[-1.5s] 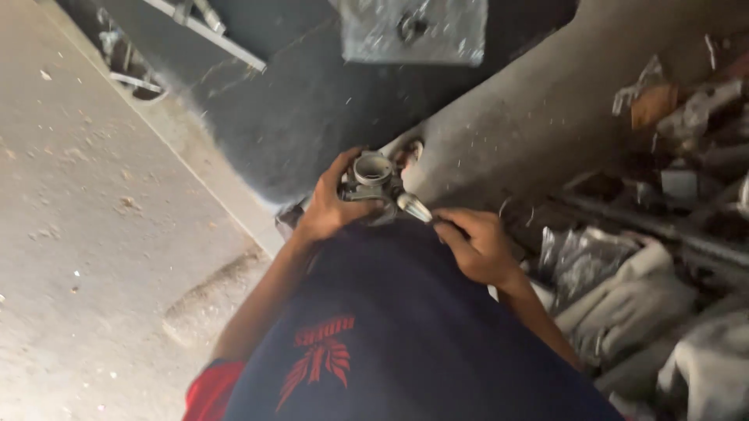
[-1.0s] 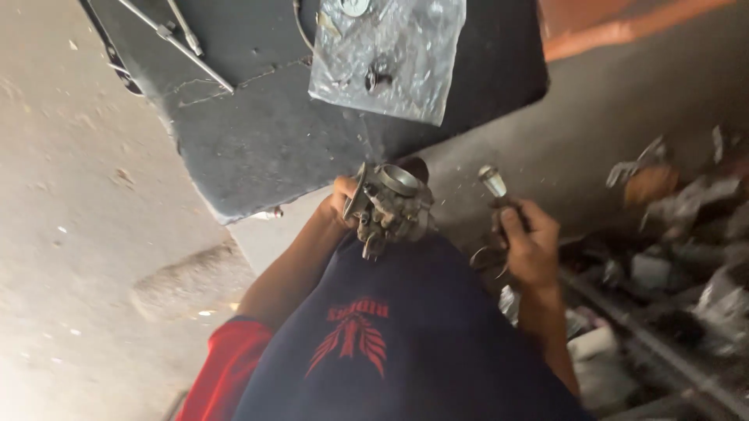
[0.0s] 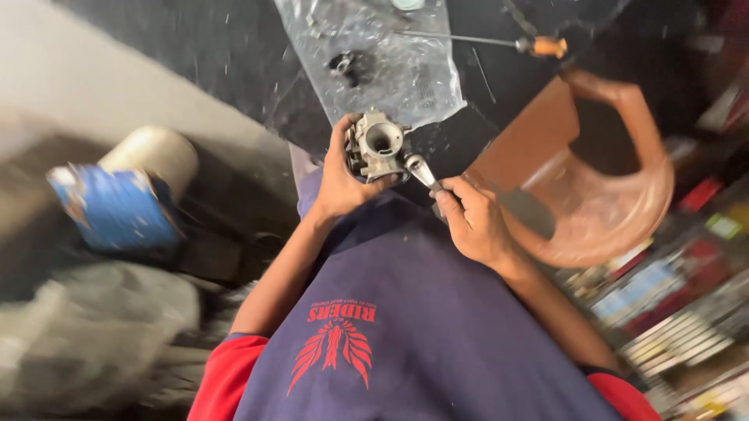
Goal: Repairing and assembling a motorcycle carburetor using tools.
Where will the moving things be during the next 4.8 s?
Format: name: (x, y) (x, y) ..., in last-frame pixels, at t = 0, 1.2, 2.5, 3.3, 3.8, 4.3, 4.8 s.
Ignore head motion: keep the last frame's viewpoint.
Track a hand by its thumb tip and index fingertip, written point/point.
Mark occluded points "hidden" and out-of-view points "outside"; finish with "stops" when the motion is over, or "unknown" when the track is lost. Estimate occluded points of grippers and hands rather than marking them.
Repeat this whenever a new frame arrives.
metal carburetor body: (376, 147) (400, 215) (416, 213) (397, 170) (401, 184) (417, 205) (429, 200)
silver offset ring wrench: (459, 214) (503, 232) (476, 146) (485, 208) (516, 173) (436, 155) (523, 184)
left hand: (395, 180)/(361, 115) (418, 240)/(385, 184) (420, 223)/(428, 191) (420, 193)/(376, 142) (414, 208)/(387, 153) (417, 212)/(431, 187) (418, 184)/(435, 192)
right hand: (439, 192)/(436, 191) (461, 233)/(463, 225) (453, 220)/(474, 192) (448, 187)/(463, 197) (452, 202)/(472, 192) (449, 225)/(455, 200) (467, 191)/(473, 187)

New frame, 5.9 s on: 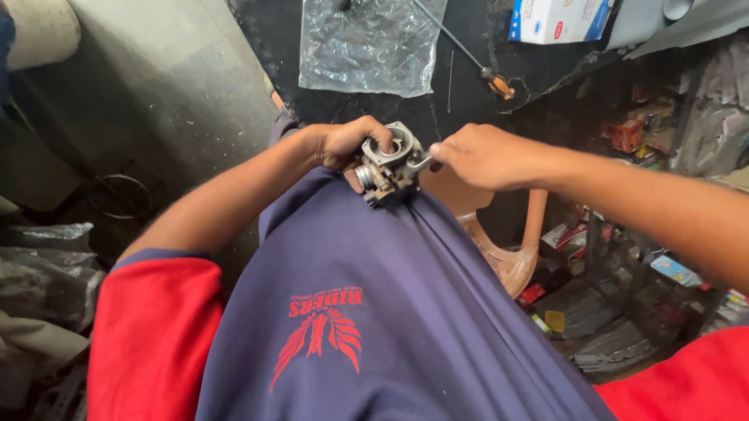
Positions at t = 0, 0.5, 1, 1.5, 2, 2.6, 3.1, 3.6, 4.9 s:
metal carburetor body: (390, 165) (384, 160) (390, 144) (461, 151) (524, 137) (474, 146) (464, 151) (457, 149) (470, 159)
silver offset ring wrench: (480, 160) (491, 102) (499, 118) (577, 106) (624, 98) (613, 132) (587, 132) (567, 140) (576, 159)
left hand: (387, 149)/(399, 169) (389, 131)/(403, 146) (360, 158)/(394, 123) (436, 146)/(464, 139) (503, 128)/(532, 124) (466, 154)/(456, 133) (472, 166)/(439, 136) (441, 150)/(446, 139) (475, 169)/(442, 151)
right hand: (434, 150)/(446, 172) (444, 142)/(431, 132) (457, 129)/(444, 120) (538, 139)/(529, 127) (602, 121)/(596, 111) (571, 109)/(561, 115) (534, 109)/(539, 122) (521, 135)/(519, 134) (524, 142)/(532, 158)

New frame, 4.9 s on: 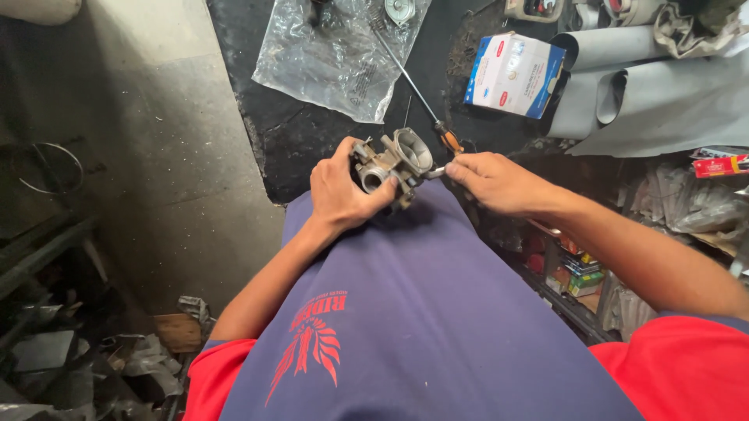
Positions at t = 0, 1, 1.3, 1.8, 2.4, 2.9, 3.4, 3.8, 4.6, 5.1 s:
metal carburetor body: (391, 167) (401, 177) (391, 162) (394, 172) (381, 175) (401, 188) (385, 165) (388, 174) (357, 166) (318, 169)
silver offset ring wrench: (497, 196) (502, 160) (505, 179) (493, 203) (476, 193) (468, 189) (488, 197) (491, 211) (465, 155) (443, 146)
left hand: (393, 177)/(366, 155) (377, 155)/(396, 167) (383, 164)/(376, 155) (401, 185)/(367, 156) (370, 161)/(369, 169) (380, 154)/(405, 179) (382, 173)/(362, 160) (393, 193)/(361, 154) (329, 139)/(361, 160) (291, 153)/(315, 160)
right hand: (449, 168)/(457, 189) (488, 146)/(481, 145) (473, 145)/(475, 160) (450, 168)/(459, 188) (437, 175)/(438, 186) (457, 181)/(451, 183) (473, 154)/(470, 179) (440, 169)/(457, 194) (451, 137)/(447, 147) (434, 129)/(434, 140)

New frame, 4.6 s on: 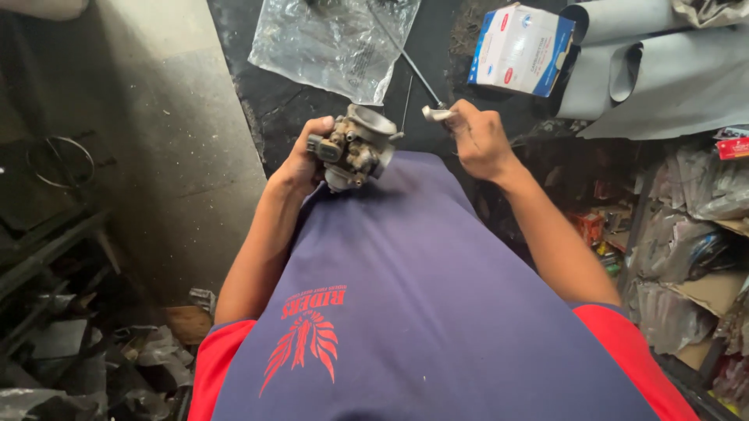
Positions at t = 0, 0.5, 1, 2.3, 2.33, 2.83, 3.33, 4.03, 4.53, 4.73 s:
metal carburetor body: (356, 147) (318, 153) (322, 136) (327, 110) (327, 108) (324, 108) (337, 121) (339, 106) (325, 122) (325, 122)
silver offset ring wrench: (466, 131) (446, 130) (445, 96) hidden hidden (459, 76) stops
small black cylindrical valve part: hidden hidden hidden (419, 37) (417, 34) (409, 22) (400, 11) (396, 36) (358, 70) (359, 70)
left hand: (326, 119)/(360, 142) (290, 137)/(315, 145) (296, 123)/(327, 129) (299, 103)/(351, 106) (298, 101)/(351, 104) (296, 103)/(333, 110) (309, 115)/(345, 110) (310, 105)/(348, 101) (298, 123)/(329, 113) (304, 129)/(323, 119)
right hand: (452, 115)/(449, 127) (438, 113)/(438, 125) (435, 75)/(440, 85) (410, 37)/(414, 31) (409, 35)/(412, 28) unknown

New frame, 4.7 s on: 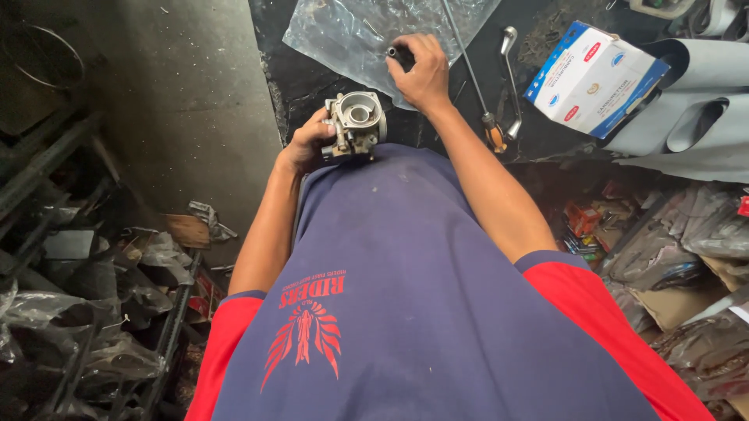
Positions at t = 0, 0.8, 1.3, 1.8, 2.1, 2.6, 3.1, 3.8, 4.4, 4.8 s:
metal carburetor body: (353, 124) (356, 131) (356, 133) (355, 133) (353, 128) (360, 67) (354, 65) (340, 61) stops
small black cylindrical valve part: (400, 55) (382, 29) (386, 40) (392, 48) (393, 50) (431, 58) (435, 71) (434, 116) (458, 184) (481, 202)
small coil spring: hidden hidden hidden hidden hidden hidden hidden hidden (484, 181) (495, 202)
left hand: (330, 129)/(351, 107) (331, 136)/(353, 108) (331, 137)/(354, 110) (330, 135)/(352, 111) (330, 132)/(349, 107) (365, 79)/(345, 65) (363, 65)/(325, 39) (398, 124)/(380, 100) (447, 175)/(455, 159) (464, 173)/(468, 154)
right hand: (391, 59)/(398, 47) (372, 35)/(385, 24) (379, 41)/(387, 33) (387, 49)/(394, 42) (388, 50)/(394, 43) (423, 42)/(425, 40) (436, 51)/(433, 51) (438, 94)/(434, 89) (493, 189)/(497, 184) (498, 201)/(510, 194)

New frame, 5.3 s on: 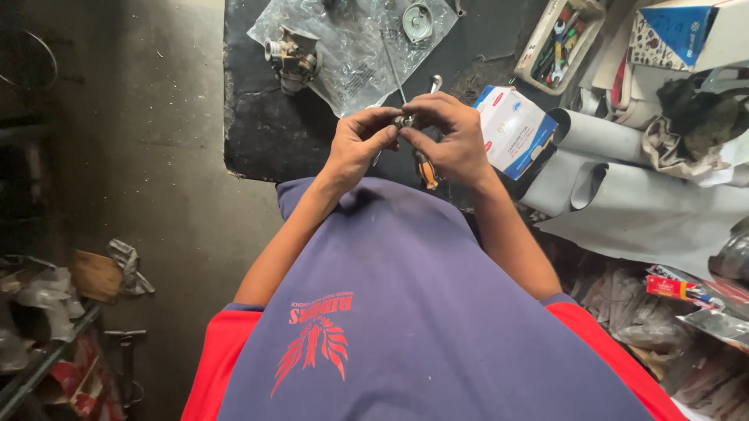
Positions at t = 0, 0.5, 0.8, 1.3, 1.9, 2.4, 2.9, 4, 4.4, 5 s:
metal carburetor body: (294, 58) (294, 58) (294, 58) (294, 58) (294, 58) (300, 48) (302, 51) (330, 139) (329, 131) (327, 124)
small black cylindrical valve part: (403, 122) (423, 71) (406, 64) (403, 65) (403, 65) (403, 65) hidden hidden hidden hidden
left hand: (394, 130)/(401, 114) (373, 131)/(369, 118) (361, 131)/(355, 122) (336, 125)/(325, 111) (299, 98)/(263, 54) (317, 74)/(279, 17) (318, 75)/(281, 32) (333, 165)/(319, 98) (341, 162)/(316, 96) (335, 152)/(316, 96)
right hand: (403, 132)/(405, 107) (411, 69)/(415, 63) (397, 66)/(404, 62) (406, 79)/(415, 73) (364, 104)/(368, 98) (342, 102)/(347, 95) (402, 65)/(412, 60) (398, 137)/(403, 132) (394, 157)/(399, 150) (421, 174)/(436, 166)

